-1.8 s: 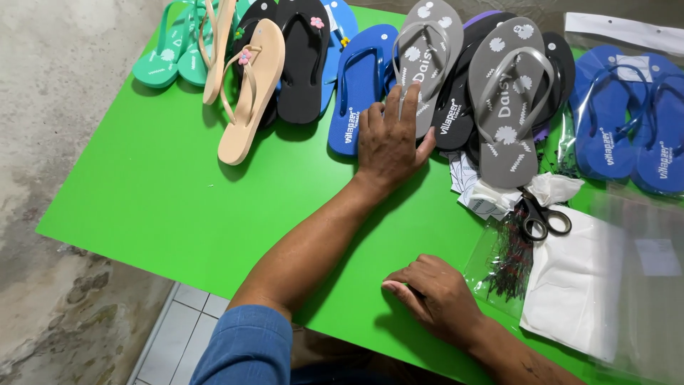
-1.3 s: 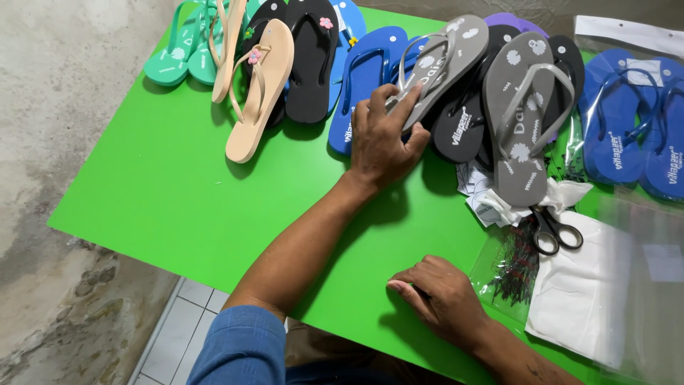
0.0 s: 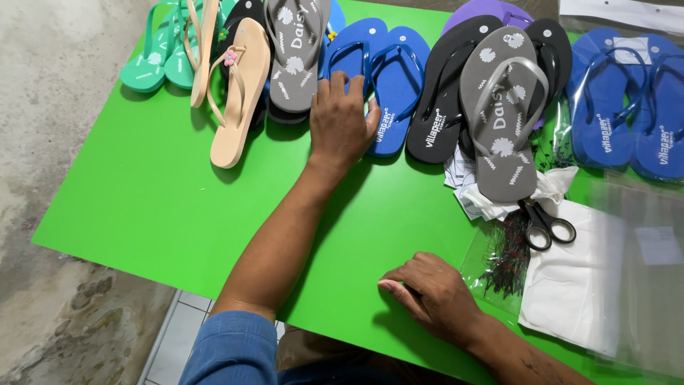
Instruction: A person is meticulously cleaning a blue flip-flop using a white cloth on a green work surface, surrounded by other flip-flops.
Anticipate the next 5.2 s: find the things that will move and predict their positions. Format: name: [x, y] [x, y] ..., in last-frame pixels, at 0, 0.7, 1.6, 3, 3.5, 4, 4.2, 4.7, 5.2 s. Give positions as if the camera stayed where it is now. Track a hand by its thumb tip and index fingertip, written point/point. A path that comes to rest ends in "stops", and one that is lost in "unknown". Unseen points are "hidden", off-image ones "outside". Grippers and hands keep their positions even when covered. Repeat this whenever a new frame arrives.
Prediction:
blue Villapaer flip-flop: [348, 66] [350, 58] [394, 158] [369, 207] [406, 258] [397, 250] [387, 228] [379, 212] [383, 213]
left hand: [371, 102]/[359, 88] [360, 88]/[352, 90] [401, 165]/[349, 118] [367, 144]/[369, 160] [417, 197]/[387, 218] [413, 188]/[394, 205] [396, 166]/[381, 184] [369, 146]/[368, 128] [374, 151]/[374, 133]
right hand: [382, 288]/[386, 284] [382, 288]/[386, 284] [435, 252]/[443, 226] [411, 279]/[430, 239] [435, 251]/[426, 249] [431, 240]/[423, 243] [434, 244]/[426, 237] [527, 202]/[532, 196] [523, 117]/[537, 132]

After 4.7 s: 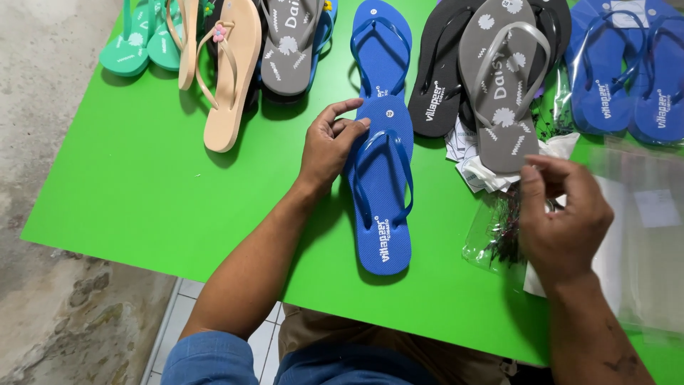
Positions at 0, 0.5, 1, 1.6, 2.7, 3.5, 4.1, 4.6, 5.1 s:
blue Villapaer flip-flop: [383, 186] [383, 188] [383, 188] [384, 188] [394, 200] [453, 119] [445, 111] [421, 109] [431, 127]
gray Daisy flip-flop: [501, 81] [502, 78] [472, 28] outside stops
small white cloth: [487, 179] [487, 179] [487, 179] [487, 179] [502, 130] [541, 83] [499, 101] [470, 131] [519, 73]
left hand: [368, 121]/[365, 103] [373, 126]/[371, 107] [374, 126]/[372, 106] [375, 126]/[373, 108] [391, 141]/[395, 127] [469, 42]/[469, 26] [455, 33]/[485, 53] [418, 7]/[447, 27] [464, 43]/[465, 56]
right hand: [529, 169]/[534, 162] [522, 85]/[535, 99] [488, 16]/[492, 32] [498, 31]/[535, 15] [519, 119]/[522, 111] [521, 85]/[519, 76] [499, 110]/[478, 88] [467, 136]/[444, 139] [523, 70]/[512, 51]

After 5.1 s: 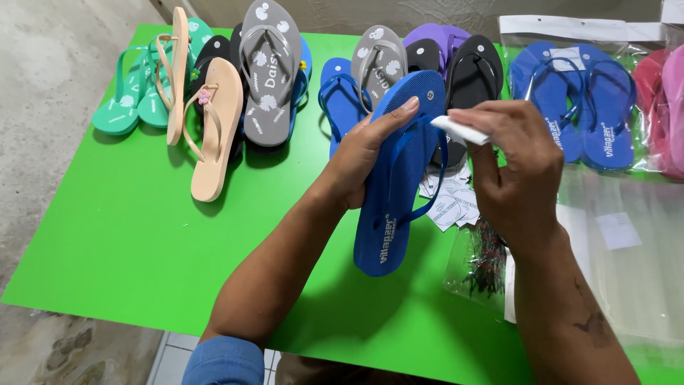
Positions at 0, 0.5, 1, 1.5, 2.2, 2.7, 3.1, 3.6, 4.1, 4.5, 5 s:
blue Villapaer flip-flop: [398, 173] [383, 156] [371, 136] [377, 140] [397, 165] [369, 141] [402, 152] [400, 153] [382, 146] [370, 142] [374, 146]
small white cloth: [460, 130] [433, 150] [424, 155] [425, 181] [425, 163] [387, 192] [441, 154] [428, 161] [406, 186] [420, 176] [401, 188]
left hand: [415, 104]/[421, 110] [374, 75]/[398, 94] [365, 75]/[359, 73] [381, 80]/[378, 86] [410, 101]/[402, 104] [361, 76]/[354, 81] [406, 105]/[404, 97] [400, 92]/[400, 108] [364, 72]/[387, 90] [341, 64]/[368, 102] [333, 65]/[375, 79]
right hand: [468, 124]/[456, 109] [457, 146]/[427, 135] [429, 151]/[419, 140] [416, 180]/[414, 169] [444, 161]/[417, 148] [391, 185]/[380, 180] [436, 154]/[429, 141] [424, 168]/[414, 151] [400, 190]/[385, 181] [430, 179]/[409, 161] [397, 190]/[391, 171]

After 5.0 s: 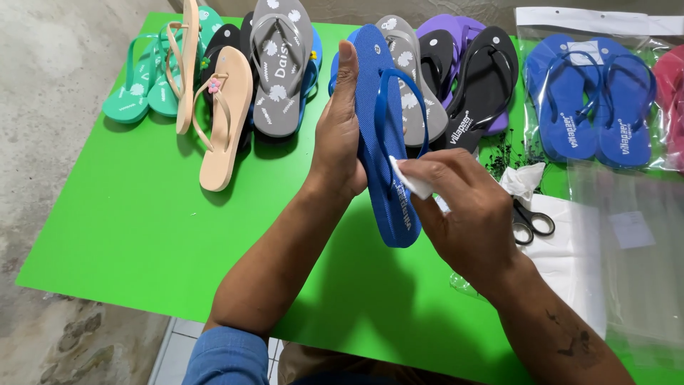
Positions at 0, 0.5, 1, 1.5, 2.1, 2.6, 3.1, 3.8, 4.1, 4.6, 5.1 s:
blue Villapaer flip-flop: [385, 136] [405, 145] [408, 184] [407, 195] [417, 217] [422, 217] [420, 216] [411, 223] [414, 216] [408, 199] [400, 178]
small white cloth: [411, 179] [497, 158] [436, 170] [482, 133] [461, 175] [514, 133] [532, 136] [450, 177] [487, 151] [443, 162] [414, 197]
left hand: [346, 51]/[387, 67] [365, 59]/[418, 69] [373, 153]/[409, 145] [421, 203]/[432, 192] [439, 242]/[437, 228] [434, 239]/[441, 218] [432, 238]/[439, 216] [439, 241]/[438, 224] [437, 236]/[442, 213] [434, 221]/[428, 180] [416, 209]/[409, 164]
right hand: [407, 181]/[401, 161] [502, 157]/[487, 157] [415, 161]/[431, 162] [474, 124]/[480, 121] [425, 188]/[446, 172] [494, 120]/[513, 116] [496, 118]/[530, 120] [422, 184]/[447, 170] [457, 156]/[487, 145] [433, 158]/[433, 148] [394, 201]/[390, 184]

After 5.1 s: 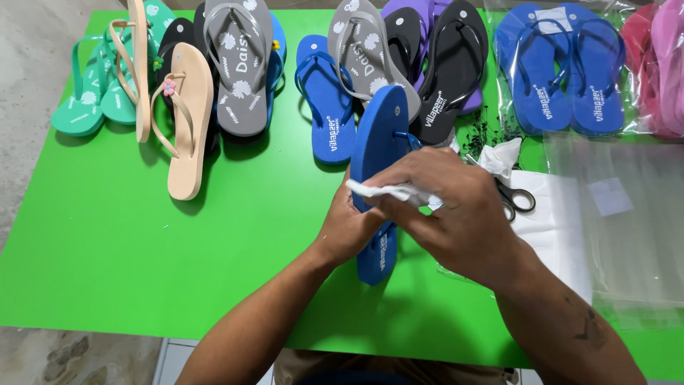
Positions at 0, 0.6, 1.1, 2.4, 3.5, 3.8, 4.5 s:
blue Villapaer flip-flop: [377, 171] [354, 171] [359, 168] [397, 198] [379, 184] [376, 181] [371, 176]
small white cloth: [391, 192] [418, 140] [409, 149] [446, 121] [453, 112] [421, 137] [388, 157]
left hand: [396, 202]/[387, 155] [359, 173]/[380, 143] [353, 167]/[384, 152] [421, 225]/[421, 197] [397, 199]/[397, 169] [406, 195]/[380, 154] [387, 193]/[370, 167]
right hand: [371, 199]/[365, 181] [397, 148]/[398, 138] [395, 160]/[397, 151] [421, 124]/[444, 130] [429, 117]/[454, 121] [402, 143]/[419, 149] [377, 158]/[376, 153]

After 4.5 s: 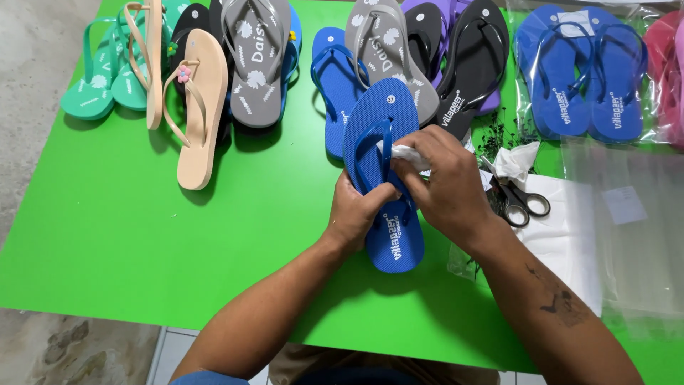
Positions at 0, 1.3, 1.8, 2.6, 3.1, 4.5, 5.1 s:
blue Villapaer flip-flop: [385, 173] [388, 167] [378, 163] [406, 184] [397, 175] [399, 176] [383, 168]
small white cloth: [406, 155] [463, 111] [411, 160] [495, 109] [477, 115] [492, 111] [419, 146]
left hand: [401, 191]/[384, 164] [403, 190]/[404, 172] [403, 184]/[389, 156] [425, 215]/[418, 189] [424, 203]/[414, 180] [405, 176]/[412, 172] [346, 163]/[388, 144]
right hand: [394, 155]/[394, 150] [438, 111]/[454, 114] [392, 157]/[400, 153] [468, 99]/[490, 108] [447, 115]/[467, 118] [463, 105]/[483, 111] [409, 144]/[412, 138]

